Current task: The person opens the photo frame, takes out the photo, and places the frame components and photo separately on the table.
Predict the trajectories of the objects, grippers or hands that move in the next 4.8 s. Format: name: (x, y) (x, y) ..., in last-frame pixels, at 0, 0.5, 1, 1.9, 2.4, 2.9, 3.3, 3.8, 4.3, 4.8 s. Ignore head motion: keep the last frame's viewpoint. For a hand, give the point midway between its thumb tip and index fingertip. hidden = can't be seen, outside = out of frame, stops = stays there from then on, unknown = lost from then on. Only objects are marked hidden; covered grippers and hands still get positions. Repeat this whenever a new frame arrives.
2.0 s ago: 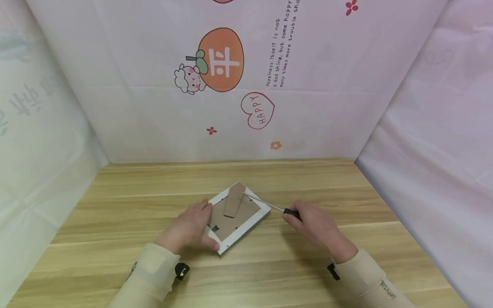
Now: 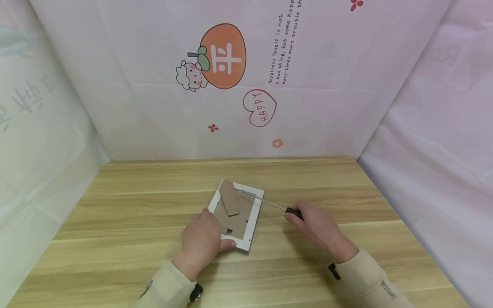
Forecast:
black-handled screwdriver: (280, 208) (281, 207) (282, 208) (283, 208) (282, 208) (282, 208) (283, 204) stops
left hand: (225, 231) (228, 233) (232, 234) (237, 235) stops
right hand: (295, 217) (295, 215) (295, 214) (295, 213) (294, 213) (294, 214) (294, 210) (296, 201) (295, 210) (296, 206)

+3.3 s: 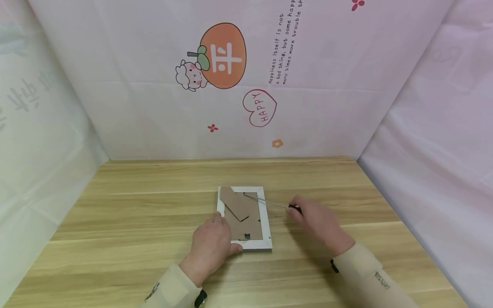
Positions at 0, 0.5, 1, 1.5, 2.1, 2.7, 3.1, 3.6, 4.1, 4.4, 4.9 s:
black-handled screwdriver: (283, 205) (284, 199) (283, 206) (283, 202) (282, 192) (282, 195) (283, 200) (282, 197) (282, 191) (282, 189) (282, 185)
right hand: (294, 211) (296, 202) (295, 211) (296, 207) (299, 195) (297, 199) (297, 205) (296, 202) (295, 195) (295, 191) (296, 186)

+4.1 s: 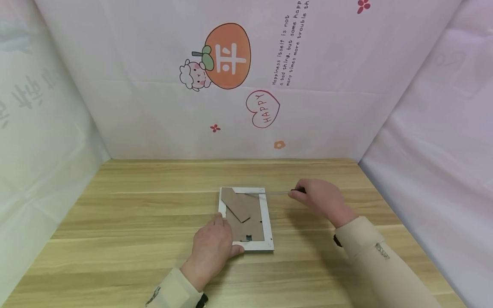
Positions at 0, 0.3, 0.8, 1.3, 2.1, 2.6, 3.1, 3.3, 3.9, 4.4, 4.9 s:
black-handled screwdriver: (285, 192) (285, 190) (285, 187) (285, 192) (285, 193) (285, 187) stops
right hand: (298, 196) (298, 192) (298, 188) (299, 195) (299, 195) (298, 188) (297, 183) (297, 181) (299, 186) (299, 190) (298, 186)

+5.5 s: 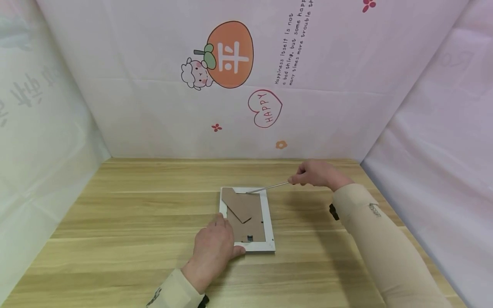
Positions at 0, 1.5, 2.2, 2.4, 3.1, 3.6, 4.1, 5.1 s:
black-handled screwdriver: (285, 183) (290, 191) (286, 194) (286, 195) (285, 197) (285, 198) stops
left hand: (239, 237) (239, 240) (240, 250) (238, 254) (225, 230) (225, 226) (227, 228) (226, 241)
right hand: (299, 182) (305, 199) (301, 201) (301, 201) (300, 204) (300, 206) stops

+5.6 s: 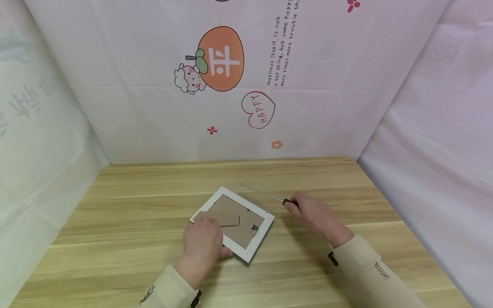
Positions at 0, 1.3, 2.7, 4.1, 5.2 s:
black-handled screwdriver: (278, 199) (277, 201) (277, 204) (282, 207) (284, 211)
left hand: (224, 246) (224, 235) (226, 230) (231, 231) (230, 236)
right hand: (293, 207) (293, 209) (292, 211) (297, 215) (298, 219)

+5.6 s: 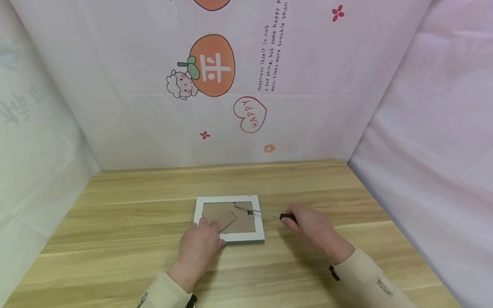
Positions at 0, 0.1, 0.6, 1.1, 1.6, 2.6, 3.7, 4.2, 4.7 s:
black-handled screwdriver: (275, 216) (275, 215) (274, 214) (273, 209) (274, 208) (274, 208) (273, 206) (273, 204) (273, 200)
right hand: (290, 221) (290, 222) (288, 219) (288, 214) (289, 212) (288, 213) (288, 210) (287, 208) (288, 201)

